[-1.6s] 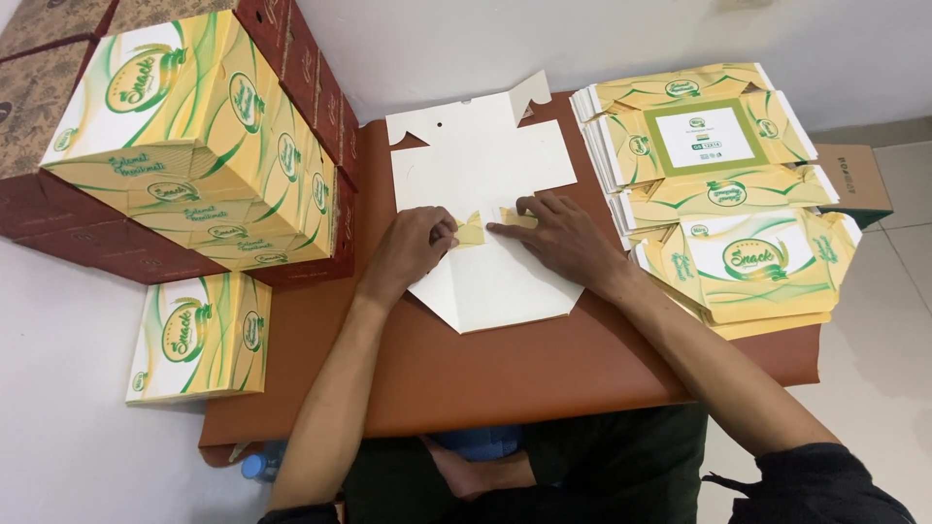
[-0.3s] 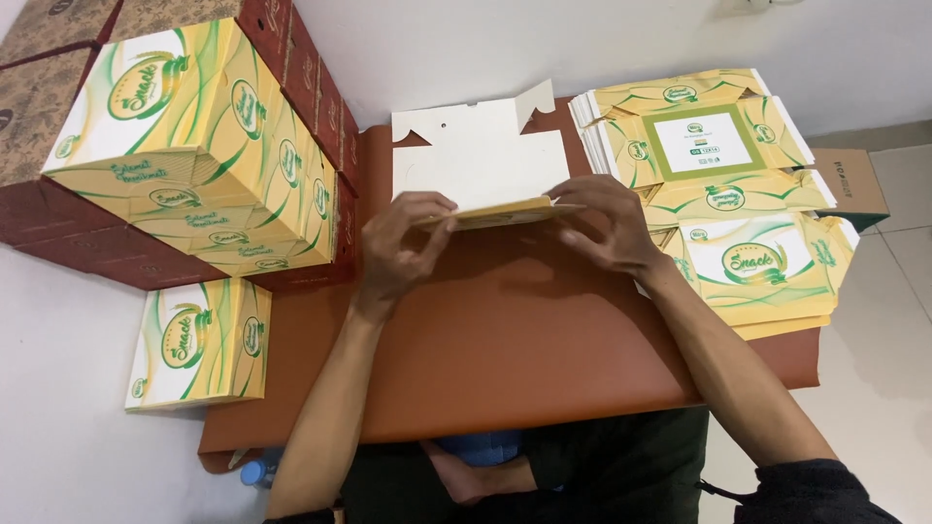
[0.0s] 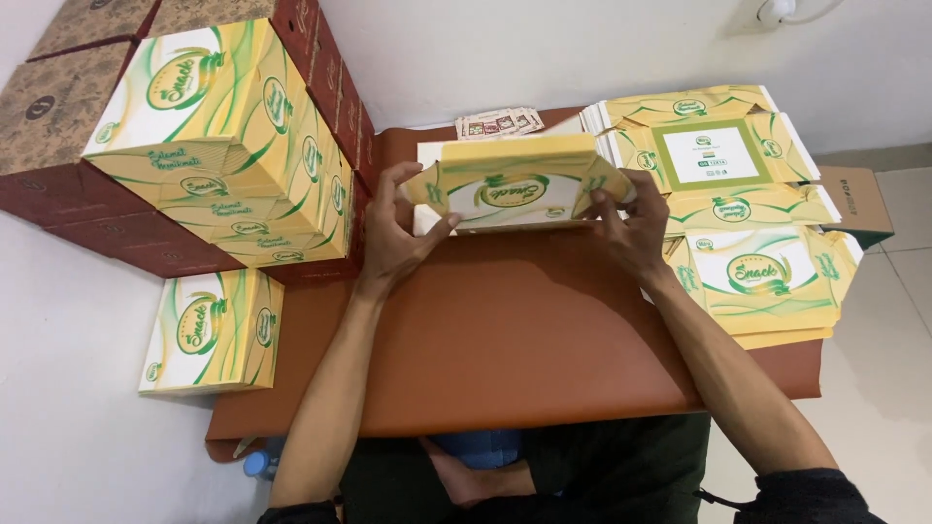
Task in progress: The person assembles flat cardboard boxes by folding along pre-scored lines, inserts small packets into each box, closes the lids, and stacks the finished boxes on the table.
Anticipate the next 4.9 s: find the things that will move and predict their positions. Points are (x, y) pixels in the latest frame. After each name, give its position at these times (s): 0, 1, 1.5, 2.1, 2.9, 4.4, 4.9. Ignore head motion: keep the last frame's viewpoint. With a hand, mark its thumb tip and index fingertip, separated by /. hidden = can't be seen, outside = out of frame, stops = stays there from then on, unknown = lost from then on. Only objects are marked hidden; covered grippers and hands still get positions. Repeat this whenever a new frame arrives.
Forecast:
yellow and green cardboard snack box: (510, 192) (501, 215) (502, 214) (505, 207) (501, 226) (503, 283) (480, 290)
left hand: (462, 222)/(424, 168) (495, 241)/(480, 200) (513, 252)/(474, 196) (477, 234)/(433, 159) (468, 233)/(461, 241) (470, 299)/(481, 282) (476, 289)/(493, 240)
right hand: (601, 191)/(610, 176) (527, 237)/(522, 205) (516, 256)/(520, 203) (542, 225)/(553, 158) (546, 222)/(558, 232) (527, 235)/(537, 233) (520, 253)/(516, 225)

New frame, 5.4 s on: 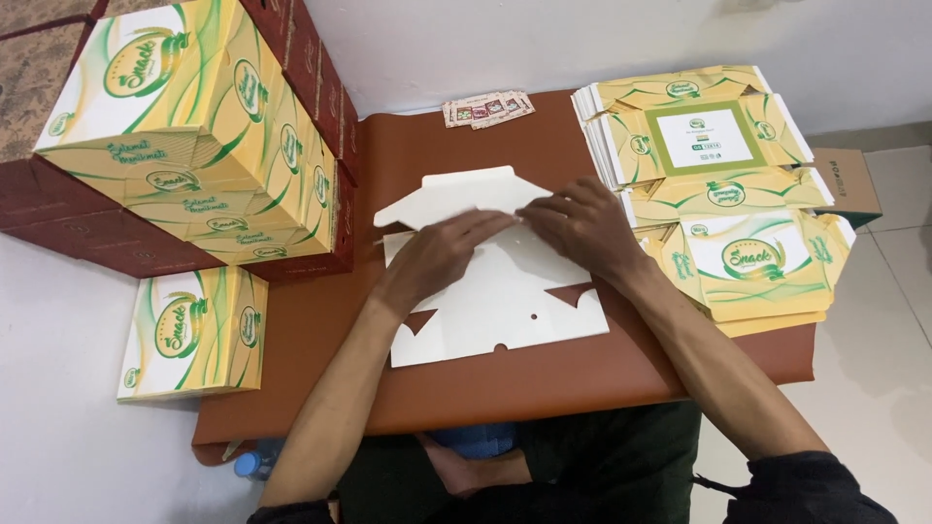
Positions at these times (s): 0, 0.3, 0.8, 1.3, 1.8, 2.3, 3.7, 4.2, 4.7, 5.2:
yellow and green cardboard snack box: (492, 269) (498, 252) (500, 236) (501, 237) (500, 235) (496, 234) (497, 233) (500, 231) stops
left hand: (467, 240)/(512, 219) (489, 263)/(509, 244) (506, 284)/(506, 234) (511, 281)/(509, 219) (500, 281)/(501, 235) (428, 198)/(418, 208) (477, 268)/(467, 193) (484, 267)/(465, 215) (492, 268)/(478, 200) (473, 261)/(472, 190)
right hand: (527, 220)/(523, 214) (548, 186)/(540, 170) (556, 198)/(564, 198) (577, 185)/(551, 171) (532, 234)/(524, 226) (520, 246)/(519, 231) (527, 227)/(514, 185) (556, 184)/(581, 129) (567, 184)/(583, 117) (563, 180)/(555, 148)

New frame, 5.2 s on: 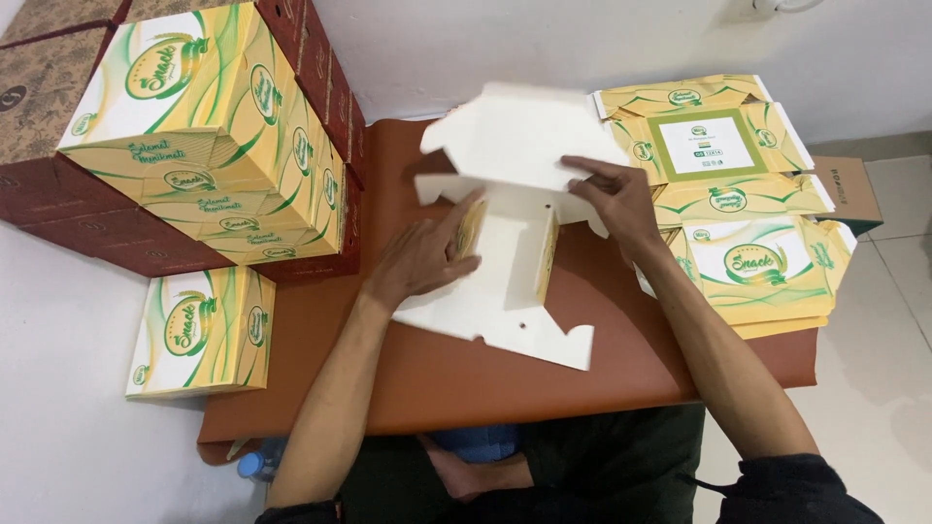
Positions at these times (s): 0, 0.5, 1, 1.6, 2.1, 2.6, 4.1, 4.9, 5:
yellow and green cardboard snack box: (510, 233) (558, 170) (546, 180) (549, 178) (548, 178) (544, 177) (537, 183) (529, 181) (527, 180)
left hand: (478, 263)/(478, 194) (475, 271)/(497, 237) (473, 287)/(488, 239) (445, 272)/(485, 233) (483, 234)/(476, 237) (488, 232)/(483, 229) (502, 237)/(499, 218) (477, 221)/(473, 190) (473, 219)/(467, 188)
right hand: (568, 185)/(560, 154) (637, 172)/(642, 136) (556, 213)/(542, 180) (551, 201)/(548, 193) (545, 215)/(534, 210) (527, 228)/(520, 216) (521, 233)/(516, 196) (601, 247)/(559, 222) (617, 244)/(569, 218)

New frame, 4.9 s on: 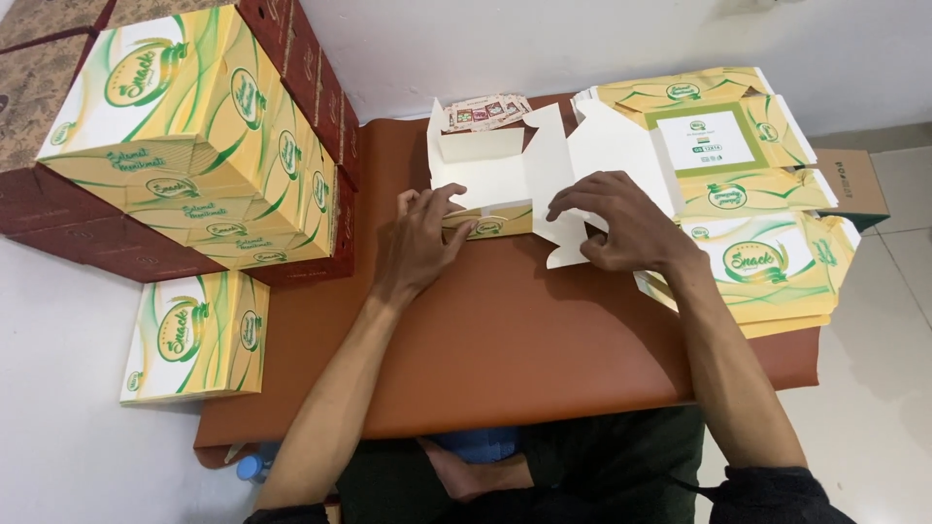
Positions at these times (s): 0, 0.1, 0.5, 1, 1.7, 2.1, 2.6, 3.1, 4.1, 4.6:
yellow and green cardboard snack box: (521, 179) (520, 178) (520, 174) (510, 177) (510, 177) (509, 194) (505, 231) (482, 199) (477, 177) (482, 176)
left hand: (470, 221)/(464, 189) (466, 218)/(459, 187) (476, 226)/(471, 193) (481, 235)/(479, 199) (485, 237)/(487, 200) (508, 261)/(511, 230) (433, 213)/(450, 200) (471, 247)/(481, 225) (475, 217)/(477, 186) (445, 222)/(470, 196)
right hand: (596, 245)/(553, 220) (613, 242)/(564, 216) (565, 217)/(566, 211) (525, 222)/(524, 212) (516, 226)/(512, 215) (512, 247)/(522, 244) (574, 216)/(556, 205) (559, 194)/(549, 184) (528, 210)/(532, 196) (531, 205)/(534, 192)

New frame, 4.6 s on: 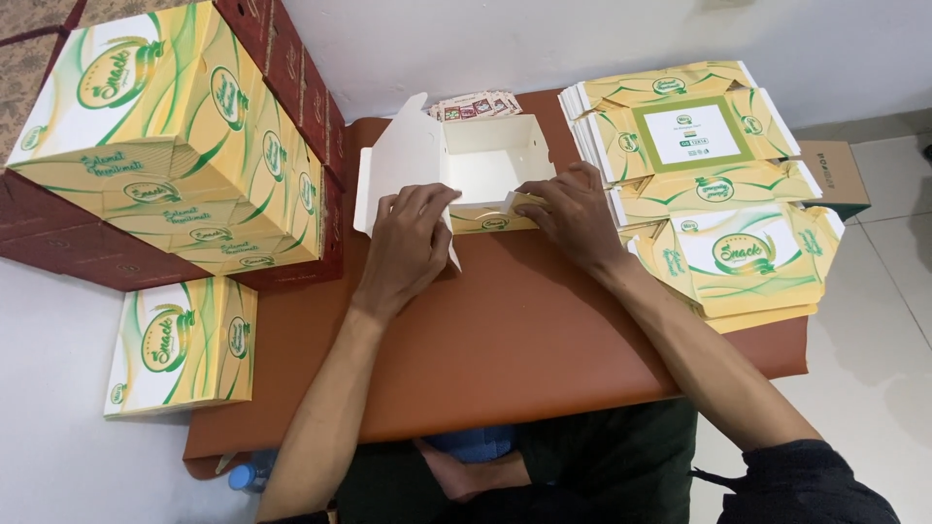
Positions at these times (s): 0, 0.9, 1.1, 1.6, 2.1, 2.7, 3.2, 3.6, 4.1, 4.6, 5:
yellow and green cardboard snack box: (472, 175) (473, 175) (473, 175) (468, 174) (470, 175) (467, 179) (472, 181) (489, 194) (499, 233) (489, 247) (488, 237)
left hand: (436, 222)/(461, 196) (466, 236)/(455, 224) (464, 223)/(452, 218) (453, 212)/(440, 214) (467, 213)/(464, 208) (469, 220)/(454, 225) (475, 227)/(459, 228) (460, 232)/(467, 232) (433, 227)/(443, 244) (392, 205)/(406, 175) (409, 186)/(394, 153)
right hand: (521, 203)/(525, 190) (514, 207)/(523, 198) (511, 210)/(520, 199) (510, 214)/(513, 203) (507, 219)/(492, 205) (502, 223)/(486, 211) (497, 229)/(494, 225) (504, 267)/(491, 244) (590, 192)/(562, 176) (578, 164)/(591, 150) (585, 165)/(582, 144)

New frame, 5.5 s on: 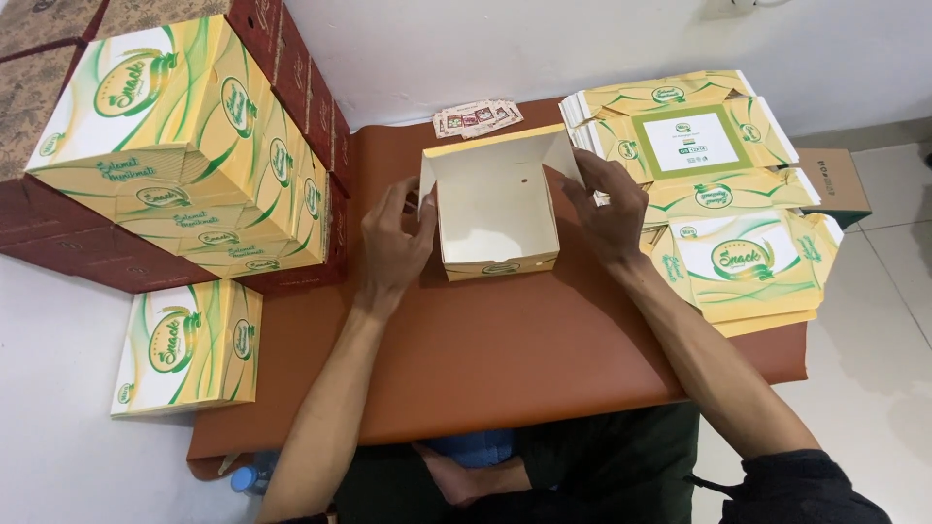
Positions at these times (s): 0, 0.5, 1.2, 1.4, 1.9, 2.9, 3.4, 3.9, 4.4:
yellow and green cardboard snack box: (495, 211) (497, 210) (506, 264) (506, 264) (507, 263) (512, 268) (513, 271) (521, 249) (517, 255)
small printed packet: hidden hidden hidden hidden hidden (487, 120) (479, 128) (500, 193) (528, 280)
left hand: (428, 198)/(426, 179) (439, 208)/(431, 168) (432, 204)/(426, 194) (420, 190)/(414, 181) (449, 142)/(447, 122) (463, 129)/(471, 120) (458, 136)/(474, 136) (489, 158)/(494, 155) (451, 184)/(450, 172)
right hand: (563, 176)/(573, 150) (563, 182)/(569, 156) (558, 189)/(561, 203) (567, 188)/(556, 195) (565, 185)/(572, 170) (586, 176)/(575, 172) (575, 185)/(575, 177) (583, 178)/(567, 170) (574, 178)/(579, 162)

